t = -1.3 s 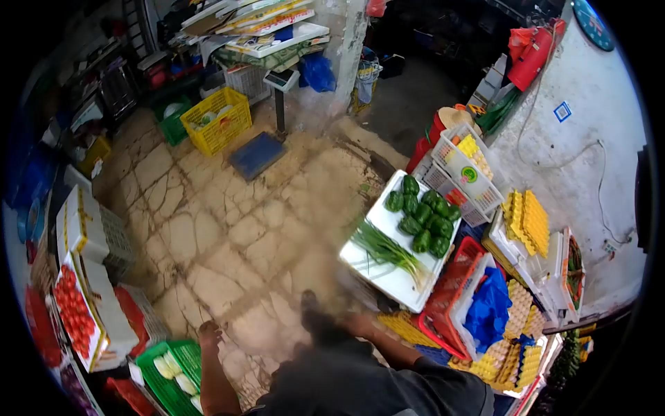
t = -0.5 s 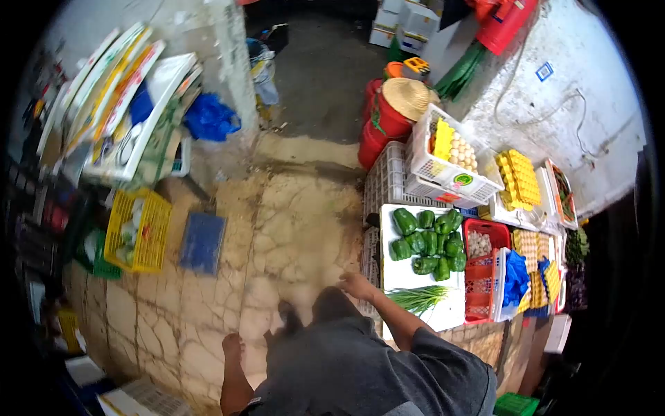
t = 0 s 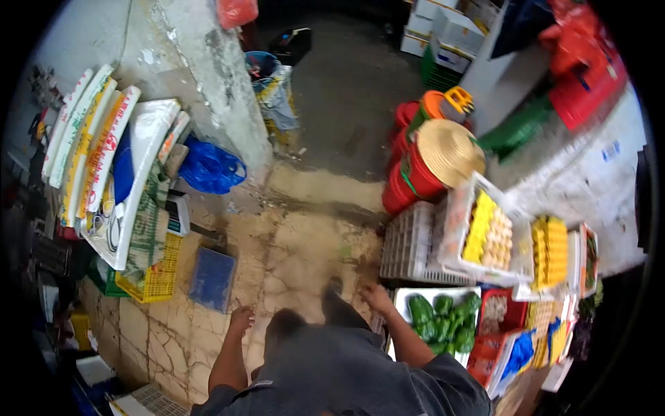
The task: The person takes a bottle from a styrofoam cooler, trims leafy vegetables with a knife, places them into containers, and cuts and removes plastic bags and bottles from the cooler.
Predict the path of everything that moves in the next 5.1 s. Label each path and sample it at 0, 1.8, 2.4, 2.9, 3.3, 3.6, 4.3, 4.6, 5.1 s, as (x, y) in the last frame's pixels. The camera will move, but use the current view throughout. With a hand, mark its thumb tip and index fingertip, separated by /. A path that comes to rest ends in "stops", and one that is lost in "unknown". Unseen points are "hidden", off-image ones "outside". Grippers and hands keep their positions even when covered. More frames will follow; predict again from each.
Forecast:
flat black pouch: hidden (276, 45) (269, 36) (264, 21) (263, 16) (266, 14) (264, 28) hidden hidden
left hand: (250, 310)/(252, 310) (219, 39)/(204, 49) (193, 66)/(184, 83) (193, 62)/(184, 76) (200, 56)/(184, 74) (197, 67)/(185, 85) (204, 70)/(189, 87) (220, 132)/(209, 145) (207, 262)/(210, 272)
right hand: (360, 291)/(363, 286) (325, 56)/(327, 62) (272, 65)/(276, 66) (262, 57)/(269, 54) (259, 53)/(261, 53) (273, 60)/(273, 60) (294, 121)/(295, 120) (261, 142)/(265, 142) (244, 216)/(243, 217)

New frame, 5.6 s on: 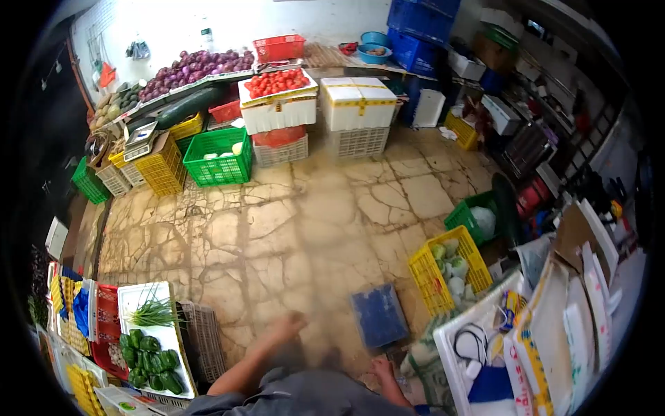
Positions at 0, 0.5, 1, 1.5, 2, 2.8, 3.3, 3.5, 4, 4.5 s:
left hand: (306, 322)/(301, 315) (291, 242)/(291, 238) (308, 187)/(309, 189) (323, 175)/(323, 178) (325, 195)/(332, 198) (299, 177)/(300, 182) (305, 138)/(305, 144) (307, 159)/(306, 162) (333, 161)/(330, 166) (397, 134)/(395, 137)
right hand: (371, 360)/(371, 362) (362, 319)/(359, 326) (353, 257)/(354, 262) (370, 266)/(376, 268) (350, 241)/(352, 248) (364, 250)/(361, 253) (354, 214)/(354, 220) (370, 206)/(369, 211) (431, 186)/(431, 190) (458, 193)/(455, 197)

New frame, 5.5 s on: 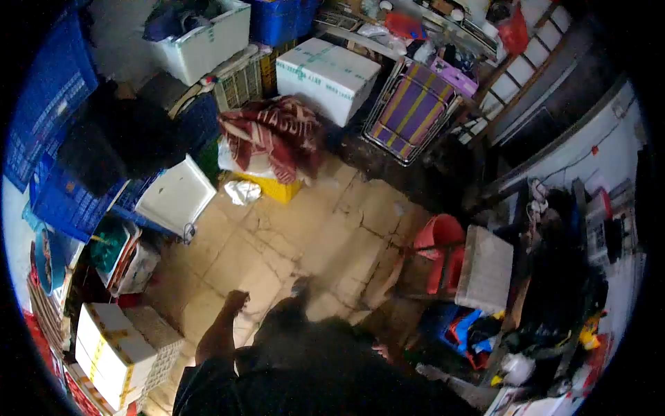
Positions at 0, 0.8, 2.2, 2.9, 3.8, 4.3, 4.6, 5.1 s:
white styrofoam lid with green printed tape: (327, 69) (327, 69) (330, 65) (342, 25) (340, 27) (337, 28) stops
left hand: (247, 292)/(247, 301) (321, 156)/(321, 161) (338, 90)/(336, 98) (373, 28)/(365, 32) (370, 33)/(364, 37) (367, 37)/(362, 40) (354, 40)/(349, 39) (340, 96)/(336, 99)
right hand: (379, 331)/(377, 331) (415, 157)/(413, 160) (370, 66)/(371, 67) (375, 72)/(374, 75) (356, 84)/(351, 82) (317, 58)/(315, 57) (309, 70)/(303, 69) (312, 55)/(306, 52)

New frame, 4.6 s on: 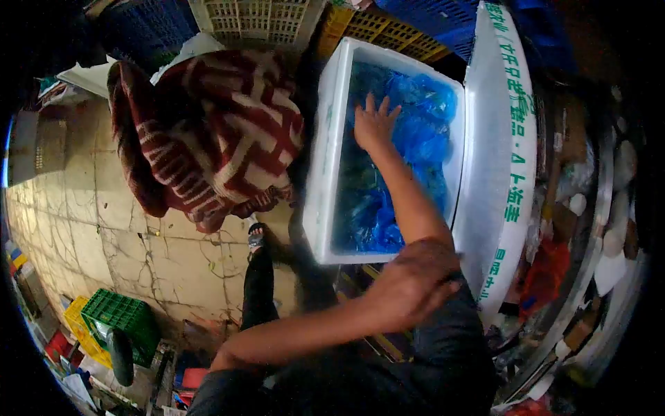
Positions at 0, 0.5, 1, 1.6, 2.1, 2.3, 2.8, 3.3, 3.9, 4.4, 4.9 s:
white styrofoam lid with green printed tape: (502, 166) (502, 166) (547, 216) hidden hidden hidden hidden hidden hidden hidden hidden
clear plastic bottle with white cap: (378, 123) (391, 109) (437, 133) (202, 352) (106, 338) (73, 327) (30, 257) hidden hidden hidden hidden
left hand: (450, 282)/(457, 258) (240, 282)/(237, 269) (274, 296)/(270, 282) (191, 323)/(187, 308) (120, 350)/(124, 341) (92, 352)/(95, 345) (68, 337)/(72, 336) (54, 319)/(56, 317) (47, 303)/(49, 302) unknown
right hand: (363, 120)/(362, 104) (398, 111)/(399, 91) (478, 131)/(491, 117) (293, 300)/(280, 253) (115, 295)/(94, 267) (76, 286)/(63, 262) (36, 226)/(31, 215) unknown

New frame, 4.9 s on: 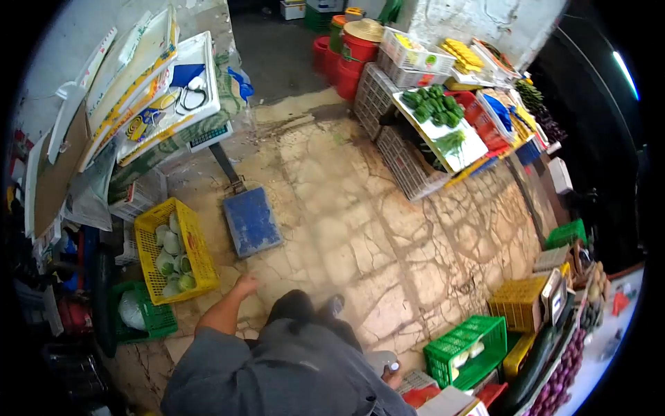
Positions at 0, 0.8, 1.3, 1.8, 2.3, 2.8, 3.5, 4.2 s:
clear plastic bottle with white cap: (381, 363) (338, 113) (310, 13) hidden hidden hidden hidden hidden
left hand: (259, 281)/(258, 281) (248, 184)/(246, 192) (280, 168)/(279, 174) (392, 171)/(385, 177) (467, 192)/(459, 195) (538, 188)/(535, 189) (571, 186)/(569, 188) (577, 173)/(575, 174)
right hand: (385, 369)/(395, 362) (339, 105)/(345, 92) (369, 165)/(372, 159) (473, 241)/(472, 245) (509, 258)/(507, 263) (529, 260)/(525, 262) (560, 239)/(559, 241) (574, 204)/(573, 205)

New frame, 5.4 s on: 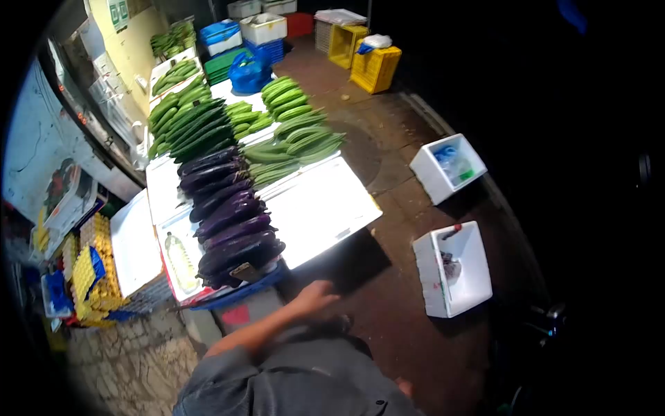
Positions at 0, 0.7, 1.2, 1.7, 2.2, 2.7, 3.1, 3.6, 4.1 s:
left hand: (335, 301)/(331, 289) (422, 167)/(415, 167) (387, 162)/(383, 168) (361, 137)/(361, 143) (340, 80)/(340, 84) (319, 67)/(318, 69) (299, 33)/(299, 35) (293, 24)/(292, 26) (280, 9)/(279, 10)
right hand: (400, 374)/(396, 377) (457, 236)/(457, 237) (466, 171)/(465, 173) (429, 113)/(429, 116) (389, 72)/(390, 74) (353, 38)/(353, 40) (344, 35)/(345, 38) (317, 11)/(317, 13) (312, 8)/(312, 9)

